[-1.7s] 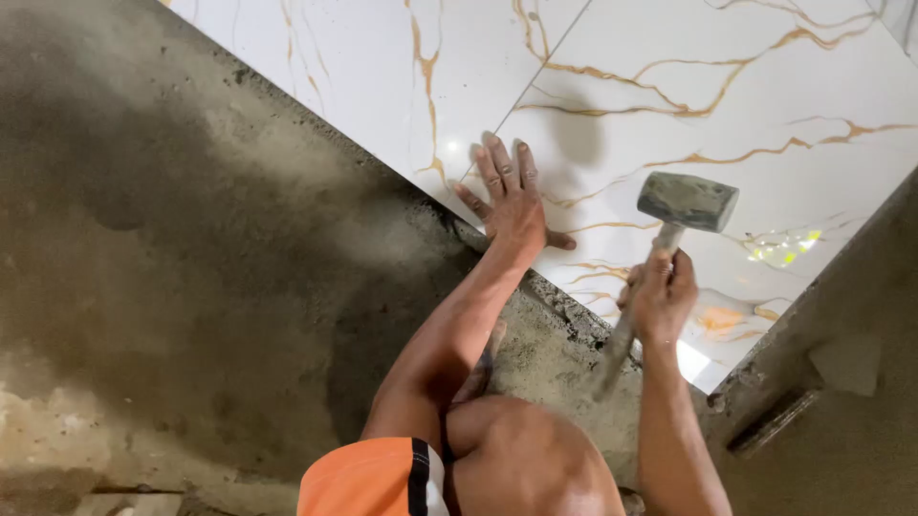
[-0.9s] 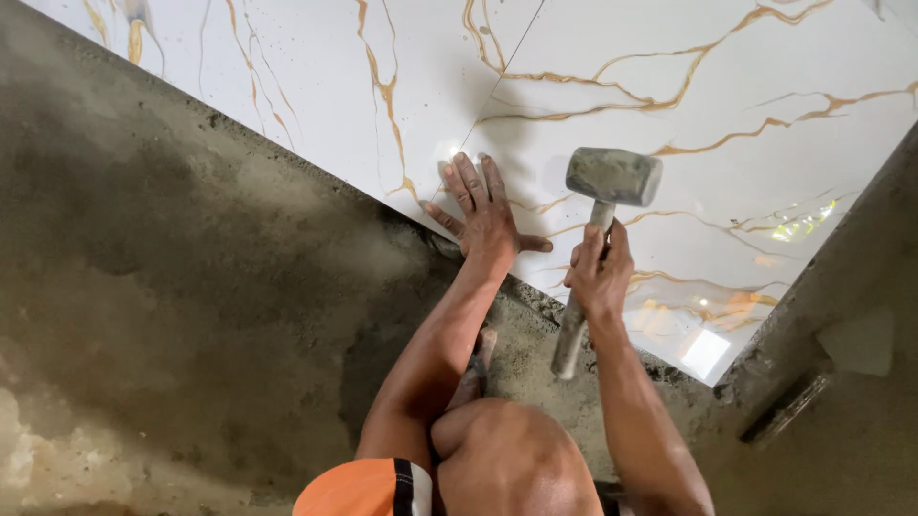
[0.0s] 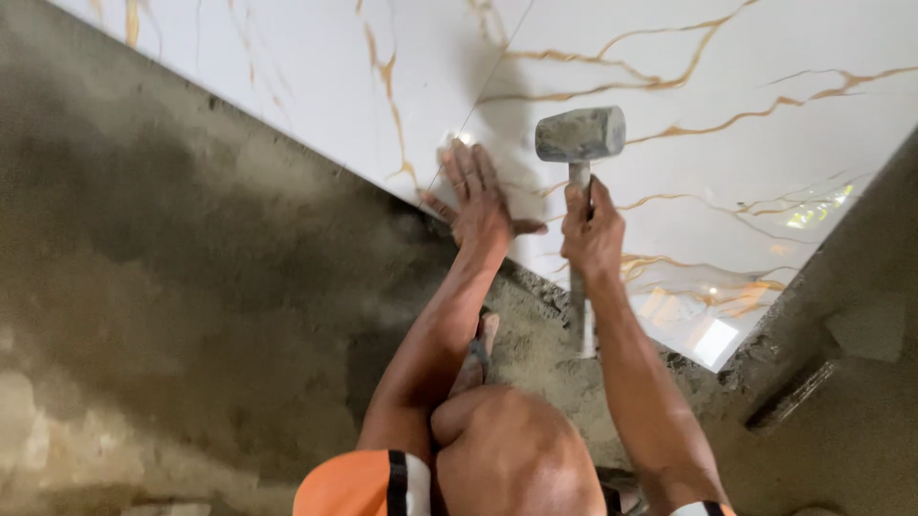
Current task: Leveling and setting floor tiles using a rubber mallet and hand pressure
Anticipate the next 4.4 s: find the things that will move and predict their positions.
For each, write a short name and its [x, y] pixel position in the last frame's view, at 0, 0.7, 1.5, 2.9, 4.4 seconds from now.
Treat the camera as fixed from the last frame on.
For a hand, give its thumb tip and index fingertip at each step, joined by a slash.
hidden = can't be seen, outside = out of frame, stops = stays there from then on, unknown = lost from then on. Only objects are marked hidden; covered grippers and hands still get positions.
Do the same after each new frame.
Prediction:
rubber mallet with wooden handle: [579, 175] [655, 214] [710, 146] [857, 184] [861, 164]
left hand: [538, 228]/[476, 148] [562, 204]/[545, 113] [659, 166]/[655, 34] [774, 178]/[817, 76] [782, 143]/[834, 51]
right hand: [574, 191]/[584, 180] [659, 228]/[665, 214] [697, 154]/[721, 137] [841, 197]/[860, 185] [846, 172]/[863, 167]

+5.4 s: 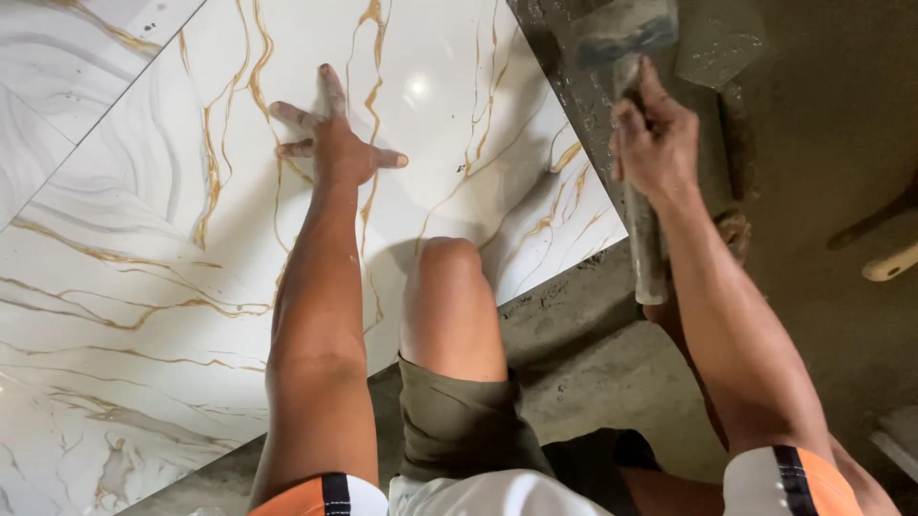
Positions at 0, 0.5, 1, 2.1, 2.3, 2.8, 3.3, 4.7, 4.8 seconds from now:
rubber mallet with wooden handle: [631, 86] [616, 69] [613, 71] [489, 191] [478, 206] [469, 209] [288, 210] [238, 175] [275, 143]
left hand: [406, 164]/[316, 69] [402, 163]/[314, 69] [402, 166]/[315, 76] [339, 154]/[252, 130] [276, 188]/[196, 200] [295, 201]/[222, 217] [294, 219]/[181, 233] [263, 225]/[168, 230] [264, 225]/[162, 228]
right hand: [624, 108]/[617, 82] [606, 95]/[621, 49] [607, 98]/[616, 53] [482, 215]/[476, 208] [477, 224]/[469, 219] [473, 222]/[463, 218] [316, 230]/[304, 226] [257, 201]/[243, 166] [291, 137]/[292, 139]

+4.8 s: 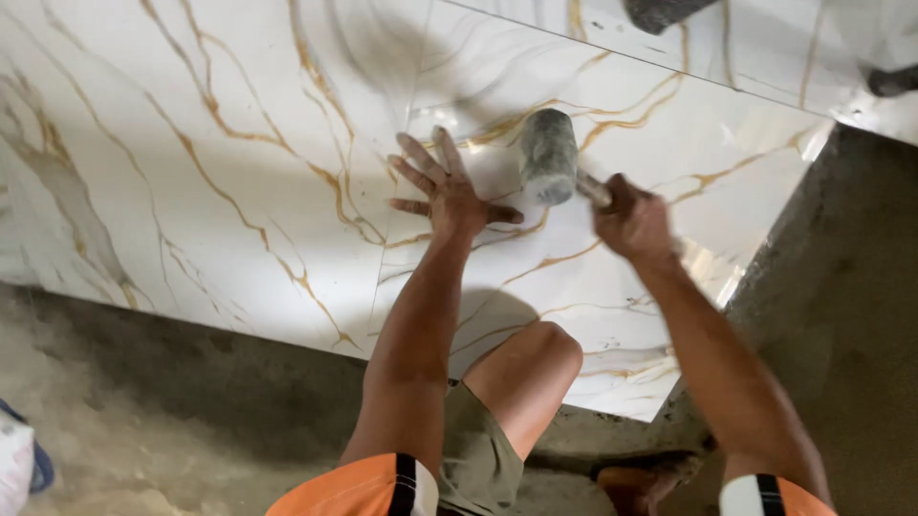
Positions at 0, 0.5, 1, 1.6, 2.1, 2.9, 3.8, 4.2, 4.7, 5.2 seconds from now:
rubber mallet with wooden handle: [585, 183] [588, 155] [552, 146] [546, 173] [548, 180] [538, 149] [582, 172] [587, 280] [550, 292] [495, 323]
left hand: [513, 217]/[435, 133] [521, 214]/[437, 129] [523, 213]/[439, 128] [470, 189]/[440, 128] [467, 209]/[437, 127] [524, 205]/[430, 122] [519, 211]/[429, 128] [522, 223]/[440, 149] [479, 340]/[385, 293] [470, 344]/[385, 287]
right hand: [605, 195]/[605, 198] [608, 164]/[628, 165] [580, 157]/[589, 158] [576, 173]/[583, 177] [585, 194]/[585, 191] [560, 182]/[574, 187] [562, 192]/[565, 214] [581, 311]/[570, 297] [545, 322]/[537, 313] [491, 362]/[487, 366]

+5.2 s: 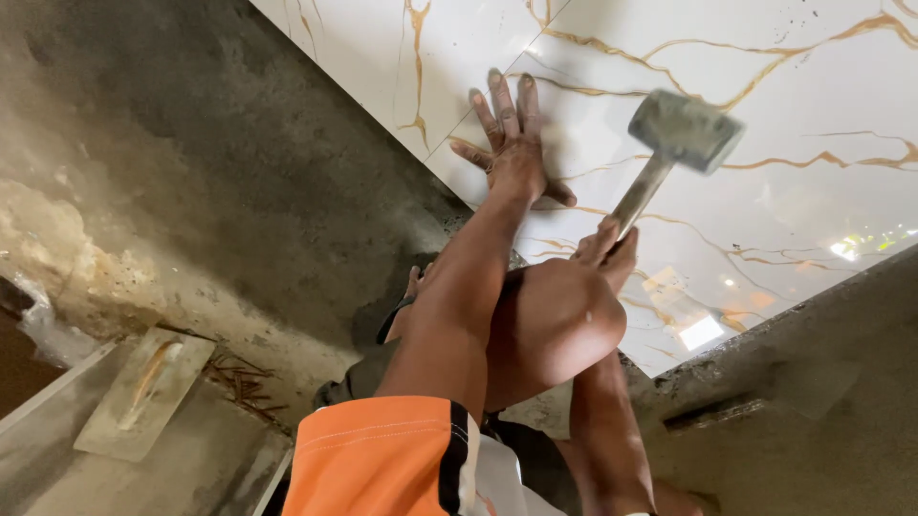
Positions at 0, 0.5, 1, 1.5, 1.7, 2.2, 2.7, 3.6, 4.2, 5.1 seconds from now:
rubber mallet with wooden handle: [651, 176] [626, 206] [627, 214] [639, 223] [630, 214] [651, 226] [747, 304] [720, 311] [689, 312] [781, 271]
left hand: [567, 203]/[522, 81] [572, 197]/[523, 77] [577, 204]/[525, 78] [576, 188]/[523, 70] [575, 187]/[521, 67] [598, 214]/[550, 90] [668, 280]/[762, 189] [683, 248]/[786, 200] [677, 269]/[795, 192] outside
right hand: [616, 219]/[599, 226] [598, 240]/[610, 247] [599, 244]/[597, 256] [606, 250]/[607, 254] [605, 252]/[597, 263] [626, 262]/[619, 284] [706, 323]/[676, 338] [685, 327]/[663, 335] [656, 317]/[638, 330] [725, 275]/[710, 284]

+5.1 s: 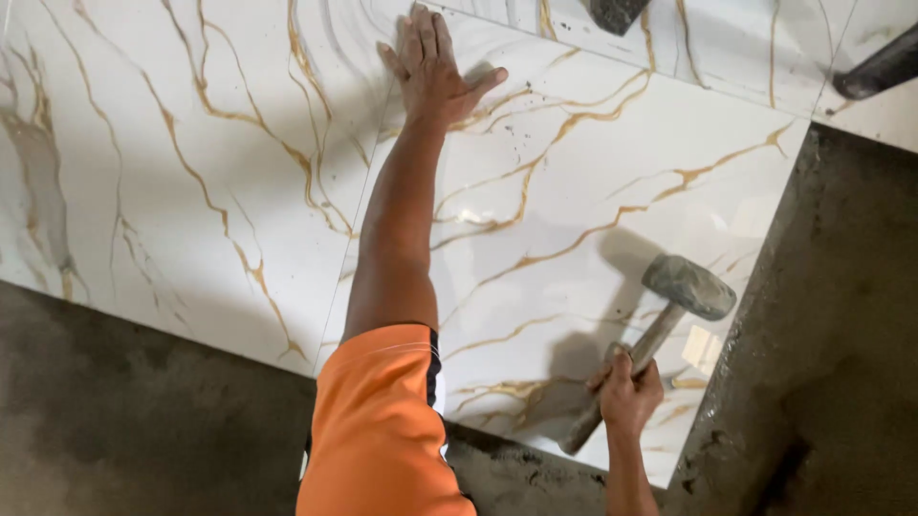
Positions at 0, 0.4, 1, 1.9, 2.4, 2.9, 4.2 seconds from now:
rubber mallet with wooden handle: [664, 324] [665, 321] [666, 326] [657, 335] [656, 329] [657, 322] [781, 298]
left hand: [507, 73]/[433, 14] [500, 55]/outside [491, 85]/[434, 20] [497, 43]/[412, 2] [553, 60]/[519, 51] unknown
right hand: [622, 352]/[616, 366] [622, 346]/[613, 355] [625, 347]/[617, 352] [620, 354]/[613, 374] [616, 346]/[605, 362] [615, 339]/[612, 355] [738, 332]/[727, 346]

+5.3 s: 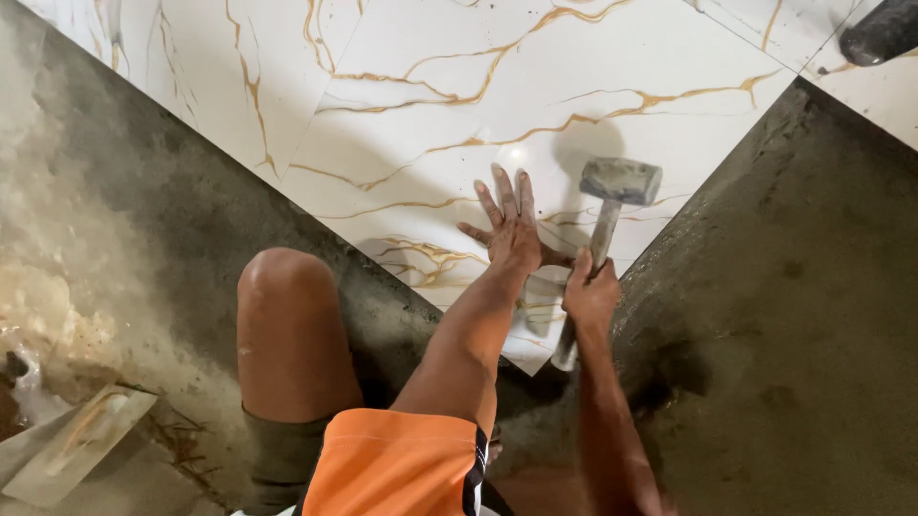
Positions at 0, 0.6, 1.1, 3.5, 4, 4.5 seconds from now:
left hand: [564, 260]/[521, 179] [543, 248]/[518, 178] [532, 246]/[511, 181] [539, 64]/outside [628, 341]/[695, 323] [772, 148]/[776, 89]

